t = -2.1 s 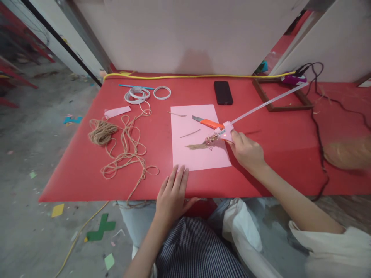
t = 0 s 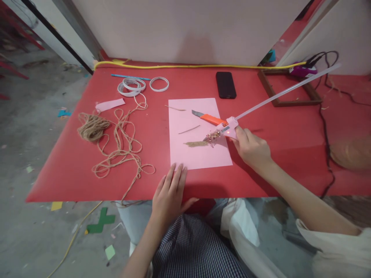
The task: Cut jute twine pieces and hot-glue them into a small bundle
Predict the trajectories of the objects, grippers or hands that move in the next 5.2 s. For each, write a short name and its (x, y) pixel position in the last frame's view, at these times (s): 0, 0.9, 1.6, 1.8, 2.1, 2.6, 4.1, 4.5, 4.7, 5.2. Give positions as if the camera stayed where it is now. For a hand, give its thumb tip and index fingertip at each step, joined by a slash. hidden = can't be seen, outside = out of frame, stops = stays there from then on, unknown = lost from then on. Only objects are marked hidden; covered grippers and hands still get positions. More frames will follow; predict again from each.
pink hot glue gun: (230, 128) (228, 128) (245, 128) (250, 127) (249, 131) (241, 131) (235, 138) (236, 138) (235, 138) (226, 138)
right hand: (233, 138)/(235, 127) (233, 137)/(235, 126) (239, 139)/(247, 130) (241, 138)/(247, 134) (243, 146)/(244, 142) (248, 133)/(234, 135) (237, 145)/(235, 150) (239, 144)/(239, 150) (239, 143)/(238, 151) (231, 142)/(230, 153)

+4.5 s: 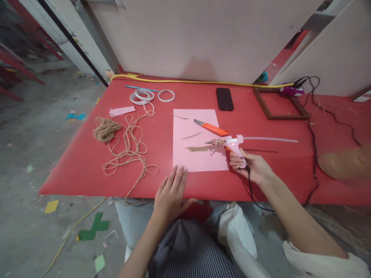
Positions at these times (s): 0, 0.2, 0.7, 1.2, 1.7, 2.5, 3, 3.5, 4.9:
pink hot glue gun: (232, 144) (232, 144) (224, 144) (224, 144) (224, 143) (239, 142) (256, 140) (279, 144) (260, 136)
left hand: (194, 195)/(187, 171) (194, 195)/(186, 171) (195, 196)/(186, 171) (194, 195)/(187, 170) (195, 195)/(186, 170) (197, 197)/(186, 170) (195, 199)/(185, 173) (183, 188)/(185, 174) (191, 186)/(190, 169)
right hand: (235, 150)/(235, 156) (235, 149)/(234, 156) (227, 147)/(227, 158) (227, 147)/(227, 157) (227, 143)/(227, 156) (244, 145)/(242, 157) (255, 144)/(256, 148) (278, 147)/(274, 151) (258, 141)/(262, 148)

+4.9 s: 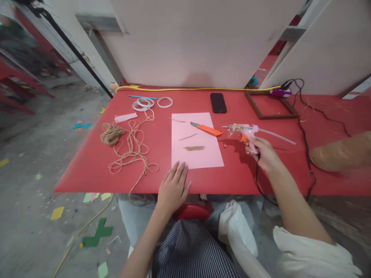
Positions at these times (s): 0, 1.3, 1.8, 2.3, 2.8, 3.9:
short cut jute twine piece: (188, 137) (188, 137) (188, 137) (188, 138) (193, 146) (194, 147)
left hand: (189, 182)/(188, 166) (200, 166)/(201, 157) (201, 170)/(205, 160) (183, 137)/(181, 137) (185, 143)/(186, 145) (184, 159)/(189, 148)
right hand: (246, 137)/(251, 144) (249, 138)/(251, 136) (247, 137)/(249, 133) (191, 134)/(192, 134) (198, 143)/(201, 145) (203, 145)/(197, 146)

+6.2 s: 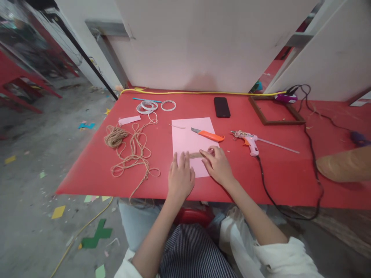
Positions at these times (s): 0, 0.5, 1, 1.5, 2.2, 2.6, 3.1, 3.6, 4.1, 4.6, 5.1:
short cut jute twine piece: (195, 153) (196, 153) (204, 144) (197, 161) (203, 149) (184, 151) stops
left hand: (190, 167)/(188, 152) (187, 172)/(185, 158) (188, 167)/(187, 153) (188, 167)/(186, 153) (184, 164)/(180, 152) (176, 163)/(183, 153) (181, 166)/(185, 154) stops
right hand: (204, 158)/(200, 151) (204, 152)/(204, 154) (213, 148)/(214, 150) (206, 158)/(204, 157) (212, 154)/(210, 156) (188, 154)/(189, 157) (189, 156)/(190, 157) (192, 166)/(188, 160) (193, 166)/(189, 160) stops

